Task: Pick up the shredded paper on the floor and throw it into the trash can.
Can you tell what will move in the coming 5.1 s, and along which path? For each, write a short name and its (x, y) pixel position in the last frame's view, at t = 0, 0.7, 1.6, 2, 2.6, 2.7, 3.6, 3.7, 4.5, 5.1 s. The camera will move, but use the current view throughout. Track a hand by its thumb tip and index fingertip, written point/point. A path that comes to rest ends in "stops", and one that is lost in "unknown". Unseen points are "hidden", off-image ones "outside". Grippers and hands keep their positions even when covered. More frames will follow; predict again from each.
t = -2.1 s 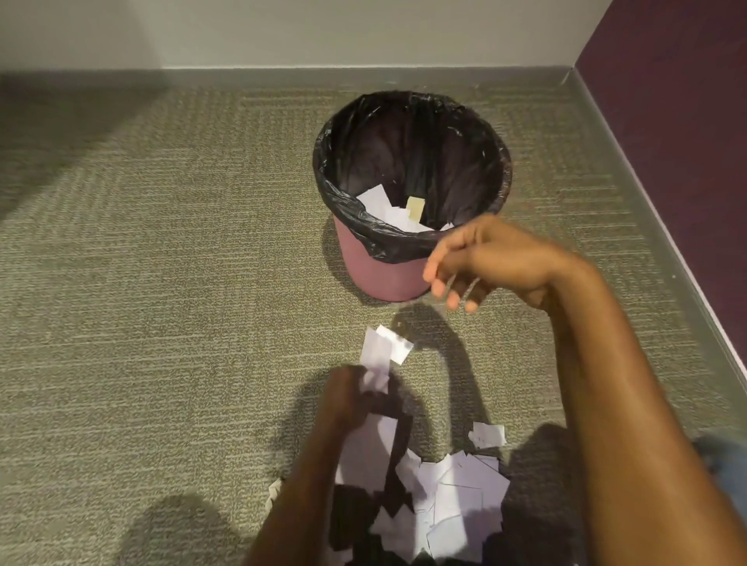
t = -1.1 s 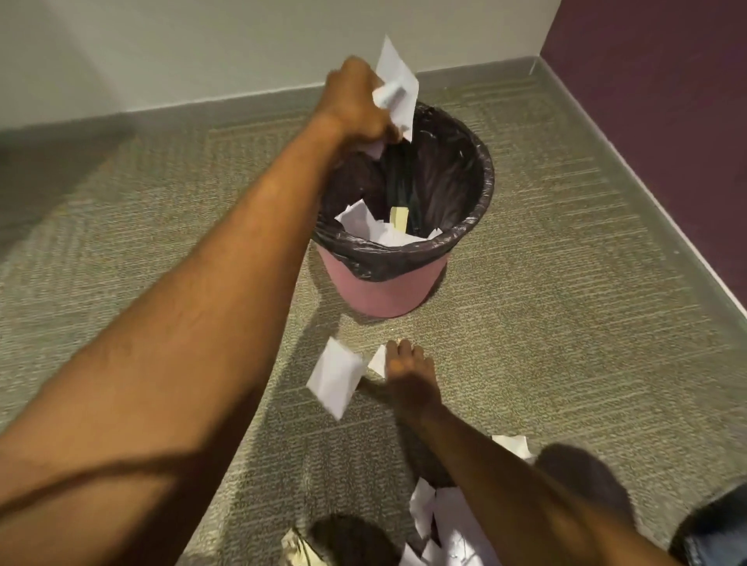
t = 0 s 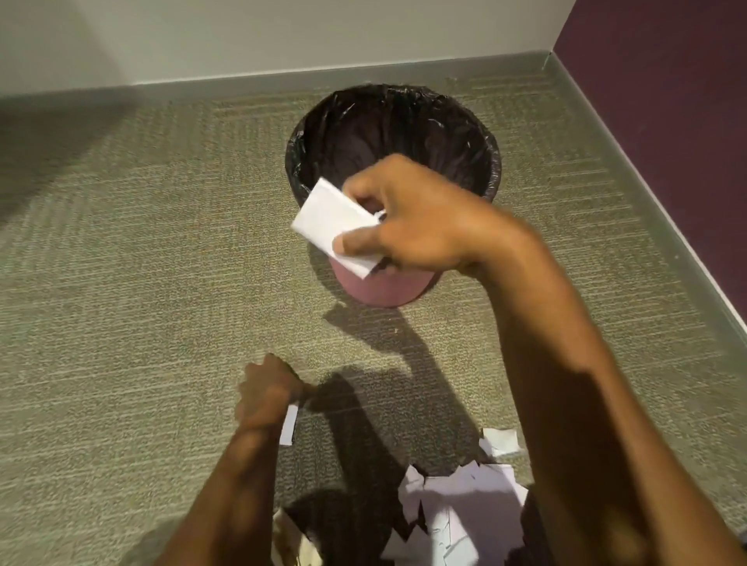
white rectangular paper sheet: (287, 422) (284, 413) (344, 279) (378, 204) hidden hidden hidden hidden hidden hidden
small crumpled white scrap: (500, 441) (500, 441) (500, 441) (500, 441) (500, 441) (500, 441) hidden hidden (527, 480) (512, 502)
large bunch of white paper pieces: (469, 511) (469, 511) (469, 511) (469, 511) (469, 511) (469, 511) (470, 545) (474, 543) (484, 505) (470, 478)
right hand: (344, 233)/(349, 221) (331, 235)/(353, 247) (368, 278)/(380, 291) (406, 377)/(415, 382) (479, 416)/(485, 422) (478, 416)/(483, 419) (485, 474)/(484, 448) (489, 471)/(483, 453) (528, 474)/(532, 460) (516, 522)/(513, 504)

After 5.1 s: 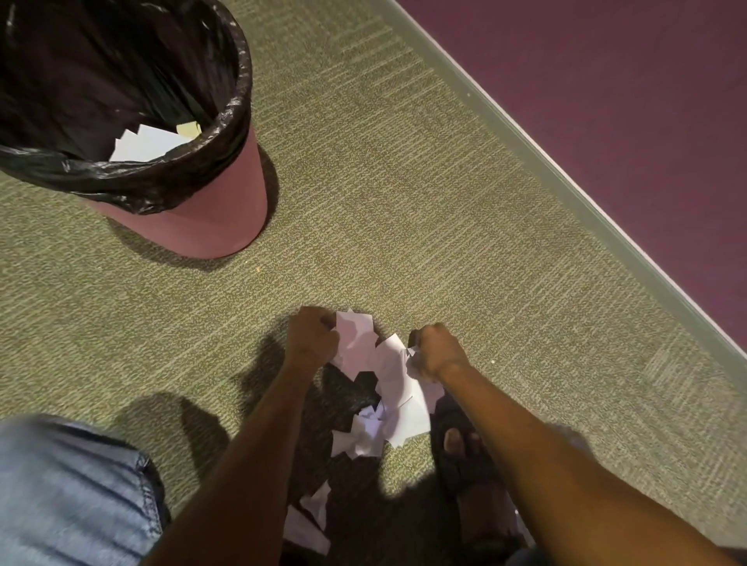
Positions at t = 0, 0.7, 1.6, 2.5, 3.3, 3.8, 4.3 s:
small crumpled white scrap: (412, 354) (379, 246) outside hidden hidden hidden hidden
large bunch of white paper pieces: (376, 356) (350, 271) (90, 31) (147, 145) stops
long white paper piece: hidden (376, 346) (376, 346) (376, 346) (365, 334) (365, 336) (366, 327)
white square paper piece: hidden (401, 419) (401, 419) (401, 419) (401, 419) (392, 411) (384, 407)
left hand: (329, 336)/(334, 332) (275, 228)/(291, 222) outside (354, 353)/(337, 342) (388, 425)/(351, 379) (391, 431)/(371, 369) (361, 383)/(364, 348)
right hand: (421, 366)/(416, 354) (378, 257)/(374, 240) (153, 11)/outside (372, 259)/(373, 253) (368, 348)/(385, 314) (378, 331)/(376, 317) (364, 311)/(364, 295)

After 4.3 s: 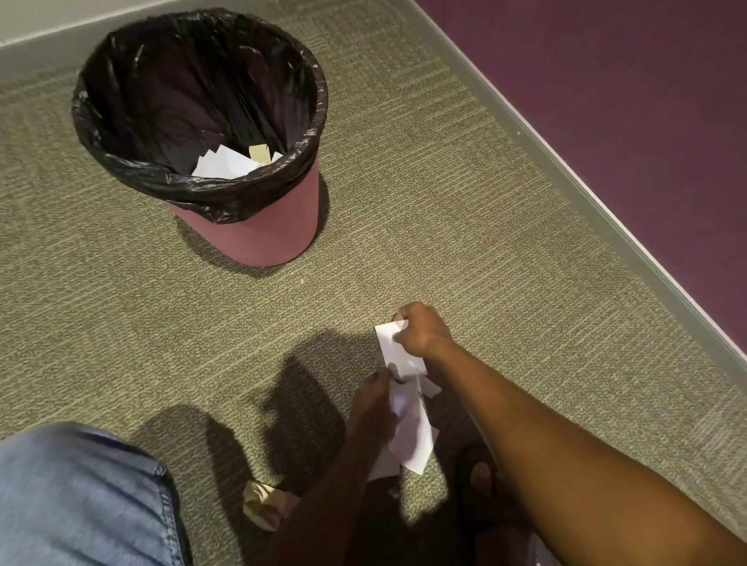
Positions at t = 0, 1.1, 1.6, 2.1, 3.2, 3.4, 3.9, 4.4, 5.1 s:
long white paper piece: (399, 348) (395, 364) (385, 319) (274, 55) hidden hidden hidden hidden hidden
white square paper piece: (410, 429) (339, 210) (213, 156) hidden hidden hidden hidden hidden hidden
small bunch of white paper scraps: (384, 467) (384, 467) (384, 467) (384, 467) (392, 470) (394, 467) (388, 460) (352, 379) (135, 70)
white paper pieces: hidden (413, 444) (413, 444) (413, 444) (402, 438) (403, 441) (400, 456) (379, 386) (217, 280)
left hand: (388, 402)/(394, 369) (290, 205)/(300, 163) (191, 127)/(163, 112) (343, 365)/(329, 382) (383, 485)/(377, 444) (389, 487)/(382, 443) (399, 441)/(399, 437) (348, 373)/(342, 373) (169, 79)/(155, 64)
right hand: (397, 332)/(398, 316) (398, 357)/(399, 344) (401, 285)/(409, 270) (320, 30)/outside (403, 438)/(410, 411) (408, 450)/(410, 420) (400, 436)/(404, 430) (383, 375)/(375, 368) (230, 285)/(194, 269)

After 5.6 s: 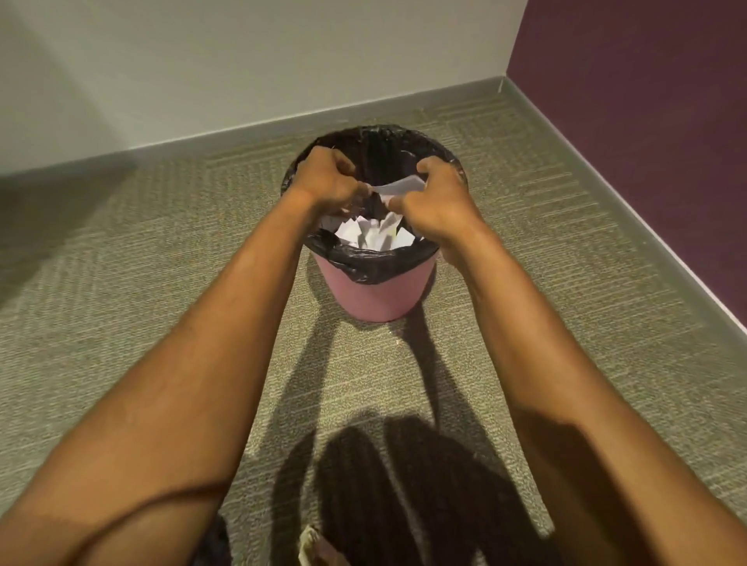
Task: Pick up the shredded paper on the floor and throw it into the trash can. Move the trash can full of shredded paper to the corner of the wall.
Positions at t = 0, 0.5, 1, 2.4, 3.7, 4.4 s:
crumpled yellowish paper: (320, 549) (320, 549) (320, 549) (245, 372) hidden (368, 216)
pair of torn white scraps: outside outside outside (346, 493) hidden hidden
left hand: (367, 193)/(360, 184) (320, 357)/(319, 377) (329, 514)/(312, 497) (246, 369)/(223, 344) (352, 178)/(344, 176) (329, 206)/(314, 198)
right hand: (403, 202)/(410, 178) (356, 388)/(357, 392) (382, 537)/(383, 521) (338, 456)/(334, 454) (403, 160)/(402, 177) (436, 204)/(434, 202)

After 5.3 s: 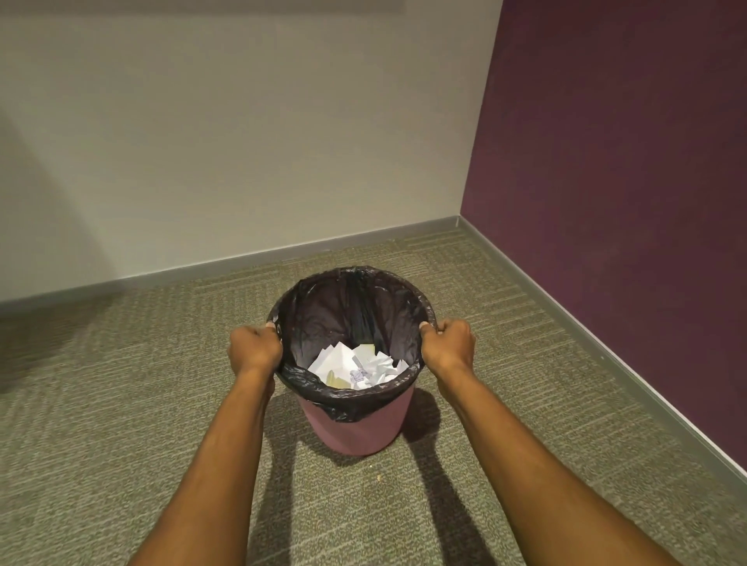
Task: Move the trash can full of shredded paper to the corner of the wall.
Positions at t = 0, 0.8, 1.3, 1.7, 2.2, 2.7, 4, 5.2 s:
left hand: (267, 323)/(269, 343) (138, 77)/(152, 83) unknown
right hand: (425, 323)/(429, 335) (571, 100)/(617, 120) unknown

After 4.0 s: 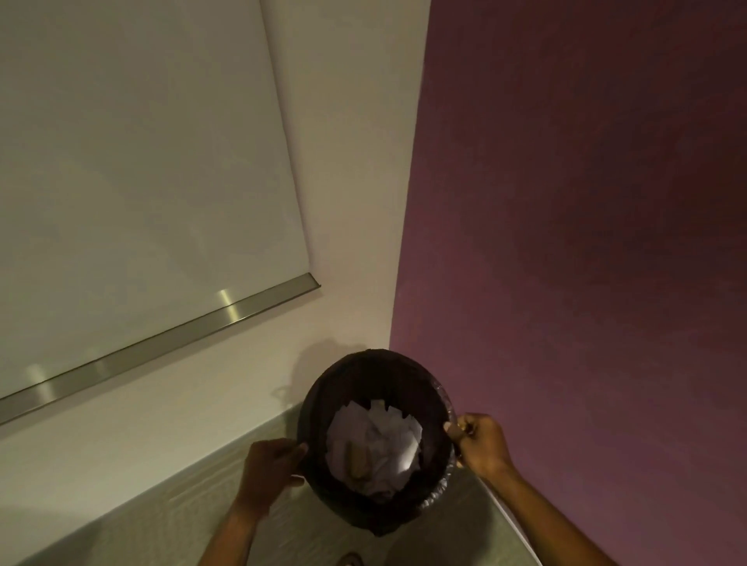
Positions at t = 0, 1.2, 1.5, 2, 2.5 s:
left hand: (303, 447)/(307, 452) (340, 418)/(340, 421) (342, 409)/(341, 413) (342, 407)/(341, 411) (367, 392)/(360, 375)
right hand: (447, 429)/(455, 445) (412, 403)/(421, 405) (410, 397)/(419, 400) (410, 394)/(418, 395) (387, 394)/(395, 381)

